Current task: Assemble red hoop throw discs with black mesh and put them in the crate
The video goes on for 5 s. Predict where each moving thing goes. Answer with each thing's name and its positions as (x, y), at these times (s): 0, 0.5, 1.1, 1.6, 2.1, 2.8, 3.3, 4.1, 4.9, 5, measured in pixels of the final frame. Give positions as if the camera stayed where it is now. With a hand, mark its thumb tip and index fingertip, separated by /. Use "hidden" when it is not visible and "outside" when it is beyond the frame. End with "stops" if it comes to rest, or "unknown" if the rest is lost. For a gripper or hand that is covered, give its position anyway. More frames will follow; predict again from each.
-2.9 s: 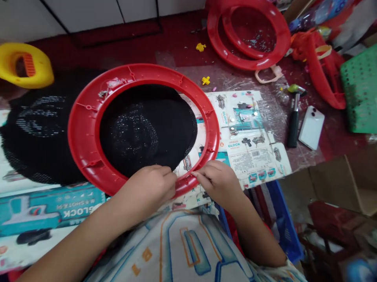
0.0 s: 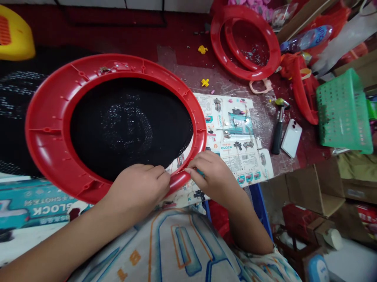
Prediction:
red plastic hoop: (117, 129) (114, 126) (109, 132) (104, 129) (99, 137) (97, 141) (93, 137) stops
left hand: (165, 177)/(159, 187) (166, 181)/(156, 189) (169, 178)/(161, 186) (166, 179)/(155, 189) (163, 178)/(161, 185) (165, 177)/(163, 182) (159, 179)/(154, 188) (161, 182)/(150, 189) (159, 177)/(152, 187) (157, 177)/(151, 188)
right hand: (187, 166)/(188, 172) (184, 164)/(186, 171) (187, 168)/(190, 173) (182, 162)/(184, 167) (184, 166)/(186, 168) (180, 164)/(184, 169) (177, 160)/(182, 165) stops

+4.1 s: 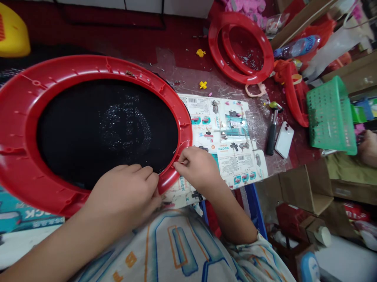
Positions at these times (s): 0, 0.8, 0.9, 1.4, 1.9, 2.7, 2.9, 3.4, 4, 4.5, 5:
left hand: (160, 183)/(149, 189) (158, 178)/(150, 188) (156, 178)/(149, 188) (158, 182)/(148, 190) (160, 179)/(151, 187) (153, 177)/(145, 189) (157, 180)/(145, 189) (160, 177)/(154, 187) (153, 180)/(146, 190) (148, 182)/(140, 191) (147, 182)/(140, 190)
right hand: (178, 160)/(181, 165) (176, 160)/(180, 165) (176, 162)/(179, 166) (172, 162)/(177, 168) (177, 165)/(180, 168) (172, 161)/(176, 166) (173, 161)/(177, 168) (173, 168)/(179, 172) (172, 163)/(178, 167) (170, 164)/(174, 169) (170, 163)/(178, 174)

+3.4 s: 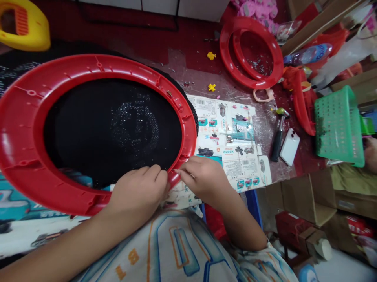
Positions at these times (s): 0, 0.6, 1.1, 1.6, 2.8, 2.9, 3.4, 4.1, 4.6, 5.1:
red plastic hoop: (97, 135) (98, 131) (99, 129) (99, 128) (97, 132) (95, 132) (95, 134) (96, 132) (93, 133) (92, 133)
left hand: (165, 177)/(157, 187) (157, 180)/(150, 189) (152, 182)/(144, 190) (152, 181)/(144, 189) (153, 183)/(149, 188) (156, 183)/(147, 190) (165, 172)/(157, 183) (157, 179)/(144, 191) (163, 182)/(150, 187) (161, 174)/(154, 184)
right hand: (178, 169)/(182, 174) (177, 164)/(182, 168) (175, 165)/(178, 170) (175, 164)/(182, 175) (177, 162)/(179, 167) (175, 162)/(179, 171) (175, 165)/(178, 170) (177, 162)/(181, 166) (173, 166)/(180, 174) (184, 157)/(183, 158)

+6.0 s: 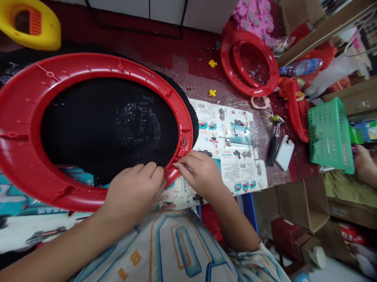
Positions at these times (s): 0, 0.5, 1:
right hand: (176, 162)/(178, 165) (179, 156)/(178, 160) (178, 169)/(178, 174)

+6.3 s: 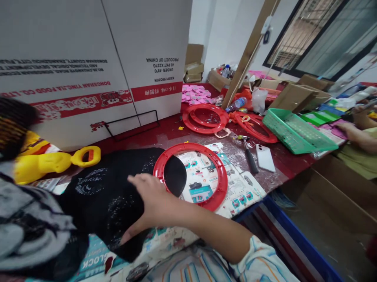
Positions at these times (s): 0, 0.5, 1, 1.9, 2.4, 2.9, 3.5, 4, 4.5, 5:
red plastic hoop: (190, 178) (190, 178) (190, 178) (182, 176) (182, 177) (182, 176) (182, 177) (183, 179) stops
black mesh disc with white logo: (137, 199) (192, 224) (191, 185) (182, 173) stops
right hand: (120, 244)/(128, 175) (204, 222)/(207, 216) (185, 162)/(188, 162) (179, 156)/(171, 153) (178, 156)/(171, 153) (180, 149)/(177, 145) (178, 147)/(179, 151) (177, 147)/(179, 151) (182, 151)/(181, 153) (183, 149)/(182, 152)

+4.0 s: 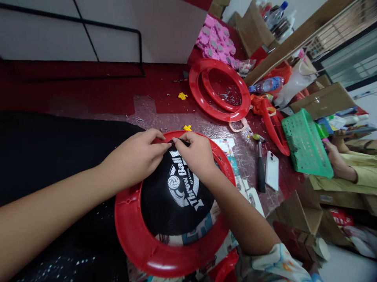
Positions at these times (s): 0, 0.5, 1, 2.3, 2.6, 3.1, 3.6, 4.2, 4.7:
red plastic hoop: (175, 204) (171, 208) (172, 206) (167, 207) (165, 207) (166, 207) (167, 207) (171, 206) (169, 205)
black mesh disc with white logo: (177, 188) (176, 193) (177, 192) (176, 196) (175, 195) (175, 196) (176, 199) (180, 198) (179, 196)
left hand: (165, 150)/(171, 145) (159, 157)/(160, 142) (181, 137)/(175, 144) (182, 147)/(180, 150) (180, 145)/(172, 150) (179, 146)/(173, 151) (178, 149)/(171, 153) (179, 159)/(181, 161) (183, 154)/(191, 155)
right hand: (174, 137)/(176, 145) (183, 150)/(180, 153) (183, 144)/(181, 148) (190, 150)/(184, 151) (194, 151)/(181, 149) (190, 152)/(182, 152) (190, 160)/(184, 152) (199, 165)/(185, 165) (199, 156)/(188, 151)

